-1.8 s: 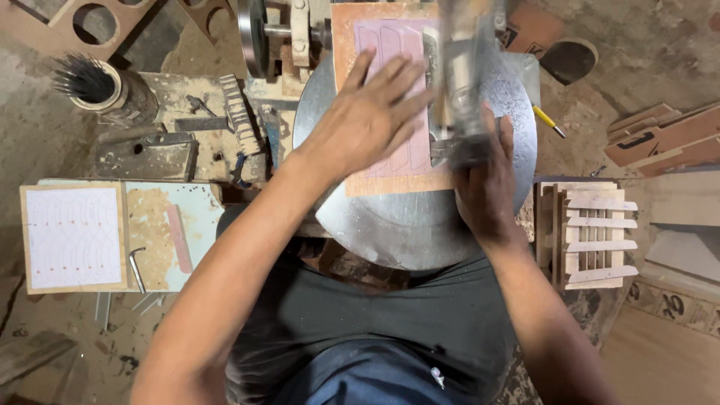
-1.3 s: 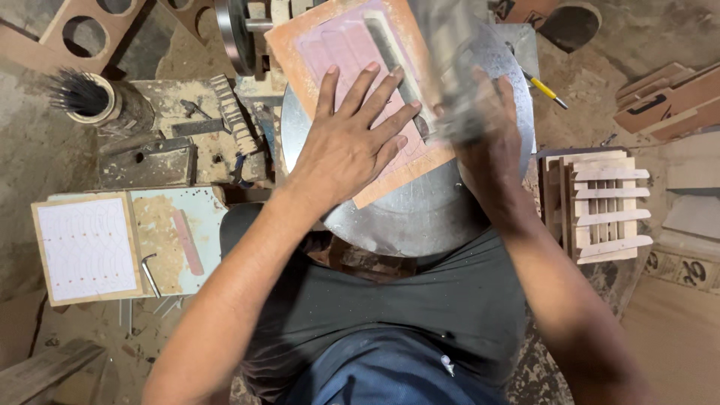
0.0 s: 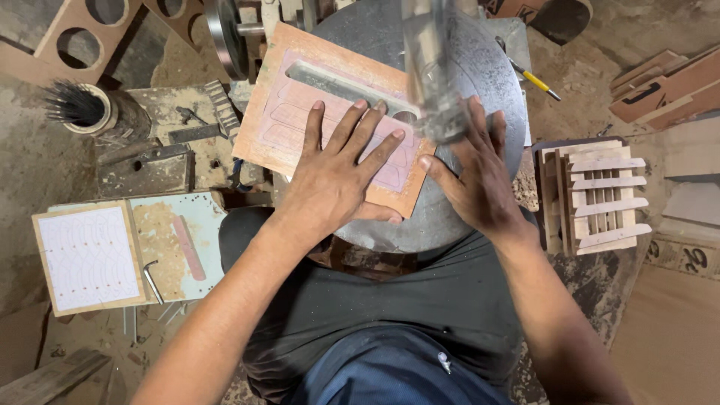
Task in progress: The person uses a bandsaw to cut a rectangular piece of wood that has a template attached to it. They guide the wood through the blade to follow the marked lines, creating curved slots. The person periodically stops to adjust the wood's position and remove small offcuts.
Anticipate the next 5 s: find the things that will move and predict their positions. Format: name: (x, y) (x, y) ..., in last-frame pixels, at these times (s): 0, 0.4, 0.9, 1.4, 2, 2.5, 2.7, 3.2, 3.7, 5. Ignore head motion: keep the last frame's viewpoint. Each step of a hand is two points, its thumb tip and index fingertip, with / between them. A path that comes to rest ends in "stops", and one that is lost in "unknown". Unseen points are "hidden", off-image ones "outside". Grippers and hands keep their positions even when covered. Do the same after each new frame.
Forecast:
wooden board with pink template: (338, 118) (334, 119) (332, 122) (339, 144) (358, 184) (378, 206) (385, 201) (403, 200) (412, 199) (414, 192)
left hand: (395, 229)/(400, 132) (395, 227)/(398, 129) (398, 224)/(395, 128) (399, 130)/(401, 90) (403, 143)/(397, 94) (402, 155)/(421, 121) (399, 152)/(414, 114) (395, 154)/(395, 112) (397, 154)/(392, 112) (395, 147)/(386, 107)
right hand: (424, 160)/(437, 116) (424, 159)/(435, 122) (420, 157)/(434, 120) (425, 157)/(435, 117) (443, 152)/(442, 136) (445, 142)/(442, 120) (444, 143)/(456, 126) (435, 154)/(435, 126) (436, 145)/(428, 130) (436, 137)/(441, 102)

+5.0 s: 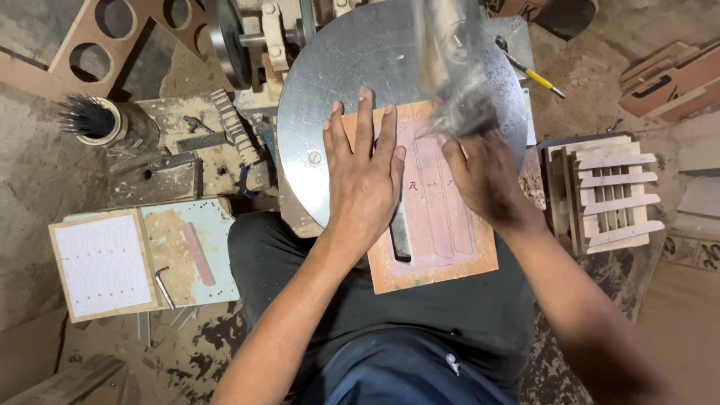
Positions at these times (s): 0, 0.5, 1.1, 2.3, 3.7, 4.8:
wooden board with pink template: (421, 196) (417, 195) (414, 191) (413, 186) (411, 174) (413, 161)
left hand: (401, 152)/(391, 112) (398, 146)/(388, 108) (398, 142)/(387, 104) (396, 135)/(383, 96) (394, 120)/(379, 81) (393, 108)/(377, 68)
right hand: (441, 140)/(445, 106) (443, 141)/(441, 128) (443, 136)/(440, 117) (445, 126)/(442, 106) (434, 130)/(442, 93) (466, 90)/(460, 66)

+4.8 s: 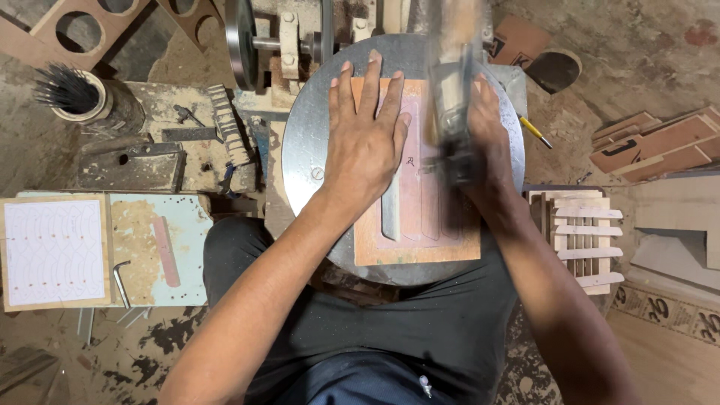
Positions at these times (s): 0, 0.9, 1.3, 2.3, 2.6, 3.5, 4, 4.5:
wooden board with pink template: (416, 169) (409, 163) (407, 162) (405, 174) (407, 194) (411, 244) (387, 263) (387, 263)
left hand: (404, 116)/(394, 76) (402, 155)/(401, 111) (403, 155)/(402, 111) (400, 156)/(401, 114) (400, 173)/(398, 130) (390, 228)/(375, 193) (180, 273)/(165, 273) (181, 221)/(158, 207)
right hand: (471, 110)/(465, 88) (459, 106)/(451, 85) (460, 109)/(452, 91) (500, 141)/(509, 128) (395, 243)/(396, 231) (414, 305)/(370, 324) (335, 372)/(320, 355) unknown

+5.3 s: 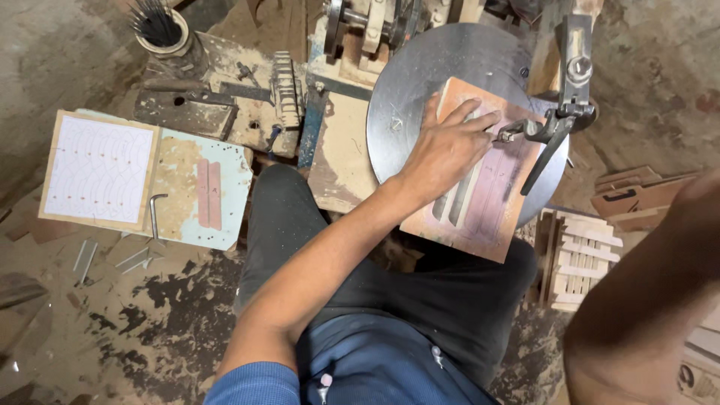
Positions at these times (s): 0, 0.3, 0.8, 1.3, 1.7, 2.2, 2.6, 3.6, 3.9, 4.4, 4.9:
thin saw blade with metal clamp: hidden hidden hidden hidden hidden hidden hidden (469, 266) (459, 261) (451, 271) (437, 278)
left hand: (486, 149)/(486, 144) (487, 153)/(486, 151) (495, 151)/(488, 151) (431, 124)/(430, 78) (374, 153)/(375, 142) (374, 155)/(376, 152) (365, 155)/(367, 153) (461, 254)/(472, 238) (458, 251)/(465, 253) (460, 256)/(464, 260) (444, 256)/(440, 264)
right hand: (618, 114)/(648, 95) (598, 28)/outside (580, 26)/(601, 9) (693, 34)/(659, 38) (482, 181)/(479, 175) (427, 195)/(430, 186) (419, 196)/(427, 183) (457, 290)/(441, 279) (445, 282)/(432, 269) (442, 292)/(422, 284) (430, 301)/(410, 295)

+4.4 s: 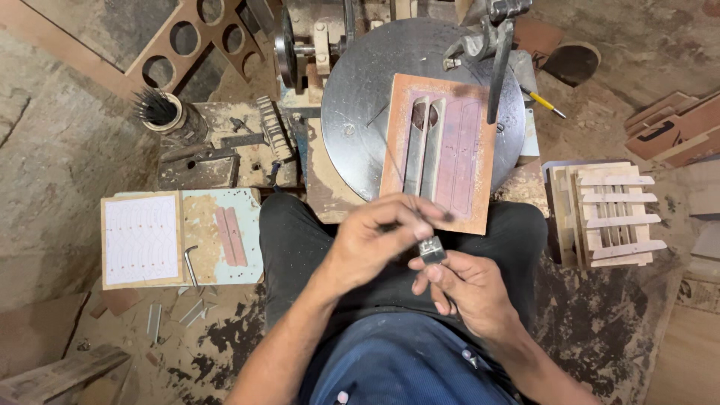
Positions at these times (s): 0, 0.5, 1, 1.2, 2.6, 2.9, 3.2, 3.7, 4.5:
thin saw blade with metal clamp: (429, 244) (420, 255) (413, 254) (410, 255) (411, 248) (410, 253) stops
left hand: (420, 225)/(426, 229) (410, 231)/(409, 239) (402, 231)/(403, 241) (354, 185)/(369, 173) (395, 230)/(415, 212) (392, 229)/(411, 210) (392, 230)/(412, 219) (392, 227)/(413, 221) (393, 220)/(416, 219)
right hand: (433, 268)/(416, 266) (425, 279)/(408, 279) (419, 278)/(402, 279) (419, 279)/(403, 281) (424, 270)/(403, 269) (415, 275)/(410, 261) (414, 275)/(414, 265) (413, 274)/(414, 265) (426, 272)/(410, 275)

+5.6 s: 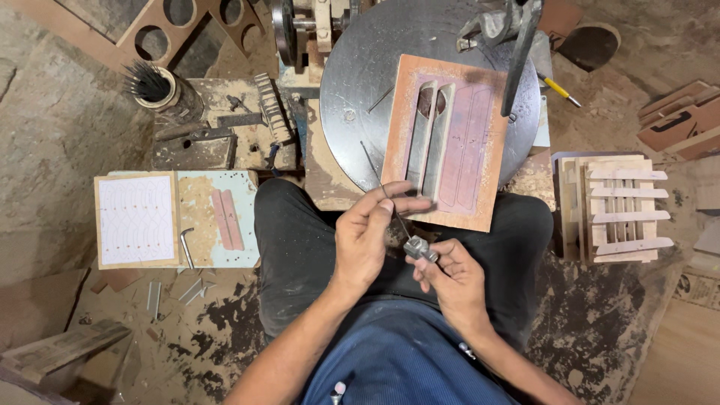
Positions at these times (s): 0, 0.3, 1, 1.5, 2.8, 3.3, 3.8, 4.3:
thin saw blade with metal clamp: (414, 244) (413, 247) (412, 245) (413, 244) (355, 228) (364, 236) (373, 244) (383, 252)
left hand: (384, 200)/(408, 187) (384, 196)/(410, 191) (376, 191)/(398, 177) (372, 189)/(396, 175) (346, 236)/(350, 223) (413, 341)/(425, 329) (412, 337)/(424, 333) (371, 259)/(367, 222)
right hand: (421, 261)/(424, 257) (428, 259)/(420, 264) (421, 262)/(427, 256) (422, 261)/(426, 255) (378, 242)/(372, 221) (334, 267)/(327, 259) (427, 309)/(404, 302) (388, 244)/(381, 237)

